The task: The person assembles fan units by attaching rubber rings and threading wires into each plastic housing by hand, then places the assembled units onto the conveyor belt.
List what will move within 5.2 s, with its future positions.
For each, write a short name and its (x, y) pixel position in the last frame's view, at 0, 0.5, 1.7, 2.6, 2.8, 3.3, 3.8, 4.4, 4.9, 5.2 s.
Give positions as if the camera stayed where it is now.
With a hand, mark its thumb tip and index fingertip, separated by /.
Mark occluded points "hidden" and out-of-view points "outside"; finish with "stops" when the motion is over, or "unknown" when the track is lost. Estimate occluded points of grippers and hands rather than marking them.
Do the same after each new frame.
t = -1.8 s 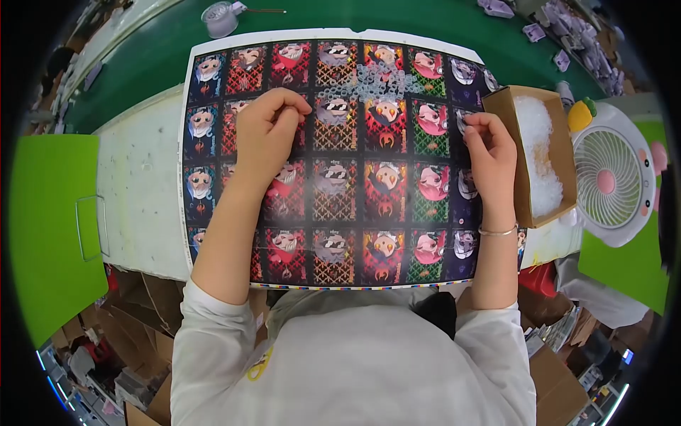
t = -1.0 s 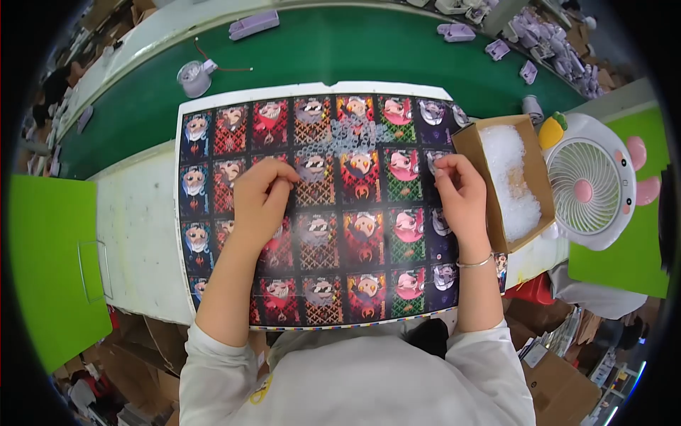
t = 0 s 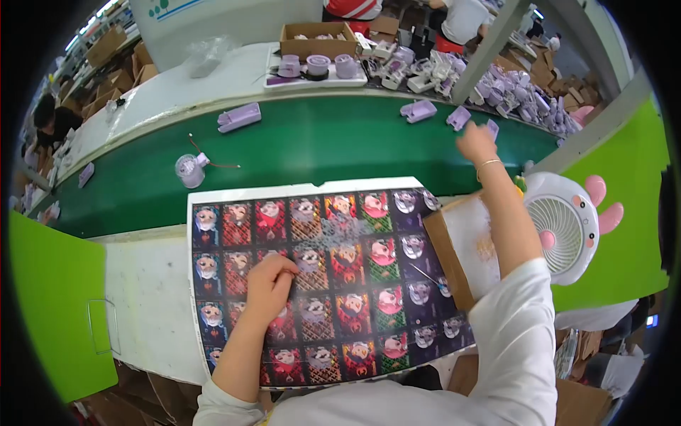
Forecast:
lilac fan head with wires: (469, 163) (436, 145) hidden (343, 322) (351, 322) (352, 321) (355, 328) (356, 322) (353, 322) (351, 323)
thin metal pick with blue handle: (432, 280) (432, 280) (432, 280) (432, 280) (432, 280) (415, 270) (354, 323) (356, 316) (369, 294) (416, 280)
left hand: (286, 273)/(293, 269) (294, 273)/(300, 262) (335, 345)/(338, 334) (334, 328)/(338, 312) (339, 326)/(343, 306) (345, 329)/(348, 310) (345, 324)/(347, 308) (343, 318)/(346, 304) (341, 315)/(345, 304) (334, 318)/(341, 304)
right hand: (466, 142)/(468, 137) (439, 151)/(442, 127) (356, 318)/(357, 318) (376, 308)/(378, 303) (357, 317)/(351, 313) (411, 274)/(414, 268) (357, 329)/(356, 324) (360, 326)/(354, 315) (377, 294)/(376, 291) (369, 321)/(369, 306)

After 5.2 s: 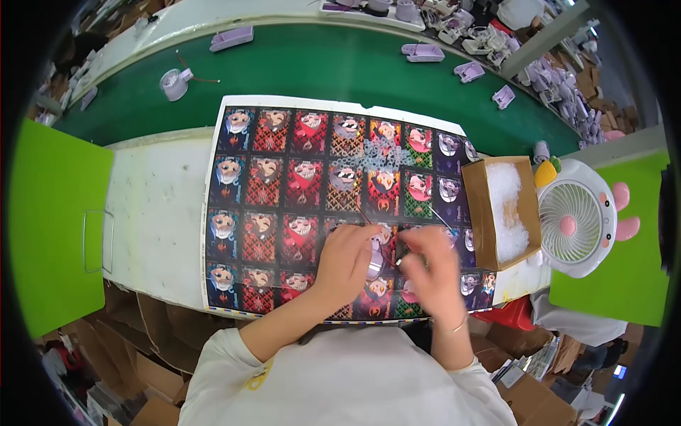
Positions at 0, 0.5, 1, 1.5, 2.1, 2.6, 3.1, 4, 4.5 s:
lilac fan head with wires: (375, 256) (368, 257) hidden hidden hidden (414, 276) (409, 275) (412, 272) (416, 272)
thin metal pick with blue handle: (445, 224) (445, 224) (445, 224) (445, 224) (445, 224) (445, 224) (438, 216) (415, 257) (421, 244)
left hand: (364, 244)/(374, 229) (334, 251)/(349, 239) (394, 276)/(408, 240) (415, 288)/(461, 273) (425, 275)/(441, 255) (399, 258)/(409, 243) (399, 259)/(413, 246) (401, 248)/(407, 234) (395, 249)/(404, 240)
right hand: (401, 253)/(406, 236) (389, 182)/(392, 176) (412, 274)/(414, 266) (424, 285)/(433, 280) (456, 268)/(455, 271) (418, 259)/(415, 251) (441, 225)/(444, 218) (416, 265)/(416, 250) (440, 243)/(430, 240)

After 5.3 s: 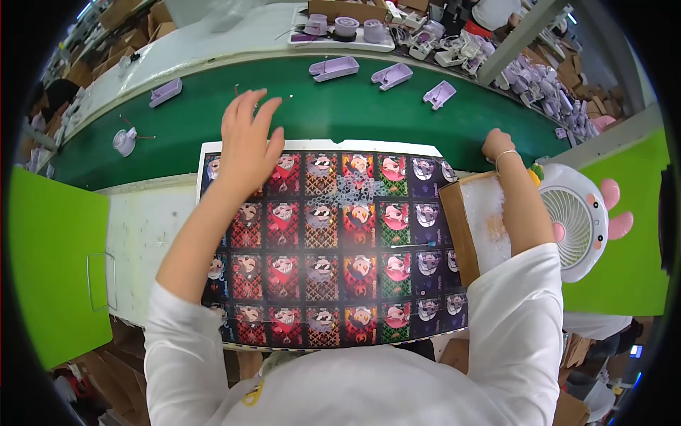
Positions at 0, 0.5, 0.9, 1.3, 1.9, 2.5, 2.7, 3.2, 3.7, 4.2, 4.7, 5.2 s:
lilac fan head with wires: (252, 237) (165, 174) stops
lilac fan head with wires: (491, 154) (324, 314) (328, 314) hidden hidden (339, 297) (335, 295) (332, 298) (338, 294) (340, 292) (342, 283) (342, 285)
thin metal pick with blue handle: (417, 245) (417, 245) (417, 245) (417, 245) (417, 245) (417, 245) (417, 245) (417, 245) (404, 246) (361, 292) (360, 286) (363, 280)
left hand: (273, 130)/(275, 102) (312, 289)/(320, 258) (340, 310)/(348, 296) (353, 317)/(364, 302) (362, 321)/(371, 306) (348, 290)/(357, 271) (349, 288)/(357, 269) (348, 291)/(356, 267) (344, 287)/(355, 265) (347, 284)/(354, 264) (350, 278)/(352, 259) (351, 279)/(353, 261)
right hand: (485, 143)/(493, 135) (347, 299)/(330, 278) (392, 196)/(392, 191) (368, 321)/(370, 315) (370, 319)/(372, 309) (367, 280)/(366, 270) (361, 283)/(358, 275) (359, 288)/(352, 283) (416, 247)/(417, 242) (369, 300)/(370, 294) (368, 292)/(366, 283) (379, 281)/(371, 275)

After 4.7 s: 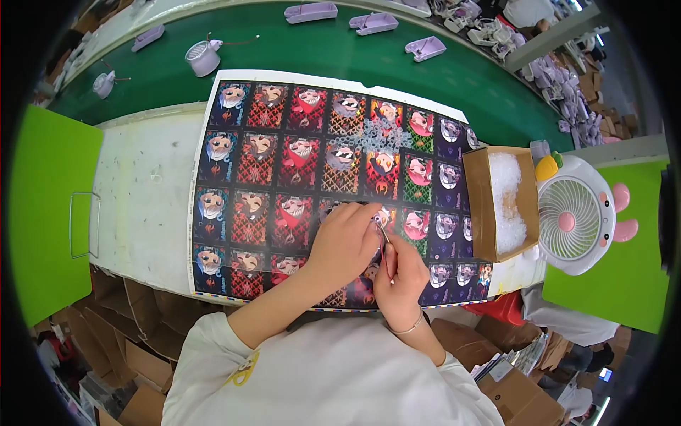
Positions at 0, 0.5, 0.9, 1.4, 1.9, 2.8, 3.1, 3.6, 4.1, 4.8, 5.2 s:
lilac fan head with wires: (379, 226) (378, 227) (377, 240) (382, 253) (367, 275) hidden hidden (386, 247) (381, 250) stops
thin metal pick with blue handle: (386, 236) (393, 228) (415, 203) (455, 218) (455, 218) (455, 218) (455, 218) (455, 218) (455, 218) (384, 237) (384, 229)
left hand: (372, 228)/(374, 207) (371, 230)/(377, 210) (368, 226)/(379, 213) (356, 244)/(368, 224) (375, 276)/(390, 258) (395, 258)/(405, 246) (399, 265)/(407, 257) (367, 232)/(377, 213) (364, 230)/(379, 210) (369, 233)/(377, 212) (369, 230)/(377, 213)
right hand: (389, 247)/(388, 236) (403, 235)/(396, 227) (426, 206)/(426, 207) (382, 264)/(382, 236) (412, 152)/(414, 142) (417, 262)/(424, 250) (418, 262)/(419, 257) (412, 243)/(410, 222) (391, 243)/(381, 228) (387, 245)/(390, 238) (394, 241)/(386, 225)

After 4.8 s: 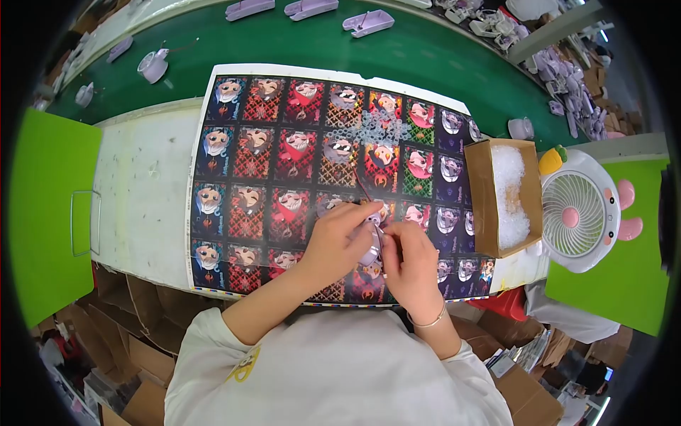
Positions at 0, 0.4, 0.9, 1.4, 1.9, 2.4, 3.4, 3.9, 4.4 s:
lilac fan head with wires: (371, 243) (373, 243) (372, 237) (436, 37) (407, 49) stops
lilac fan head with wires: (520, 130) (520, 130) (520, 130) (520, 130) (506, 123) (337, 255) hidden hidden (389, 239)
thin metal pick with blue handle: (381, 231) (382, 223) (444, 205) stops
right hand: (385, 240)/(388, 232) (392, 235)/(384, 219) (395, 252)/(404, 218) (399, 66)/(418, 47) (500, 113)/(500, 103) (352, 263)/(338, 251) (434, 253)/(444, 246) (411, 256)/(423, 243) (436, 227)/(434, 227)

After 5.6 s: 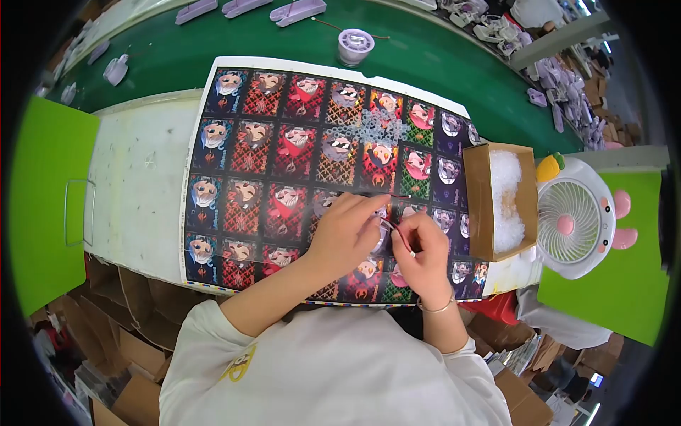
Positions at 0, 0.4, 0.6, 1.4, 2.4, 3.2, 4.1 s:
thin metal pick with blue handle: (393, 227) (390, 218) (391, 216) (455, 199) (455, 199) (455, 199) (442, 186)
left hand: (371, 219)/(385, 197) (371, 215)/(383, 195) (370, 214)/(383, 196) (369, 222)/(383, 203) (380, 244)/(393, 235) (373, 230)/(383, 215) (359, 224)/(377, 202)
right hand: (396, 233)/(402, 232) (388, 225)/(392, 217) (393, 221)/(395, 215) (390, 244)/(397, 216) (415, 236)/(421, 228) (411, 231)/(413, 227) (443, 188)/(448, 186)

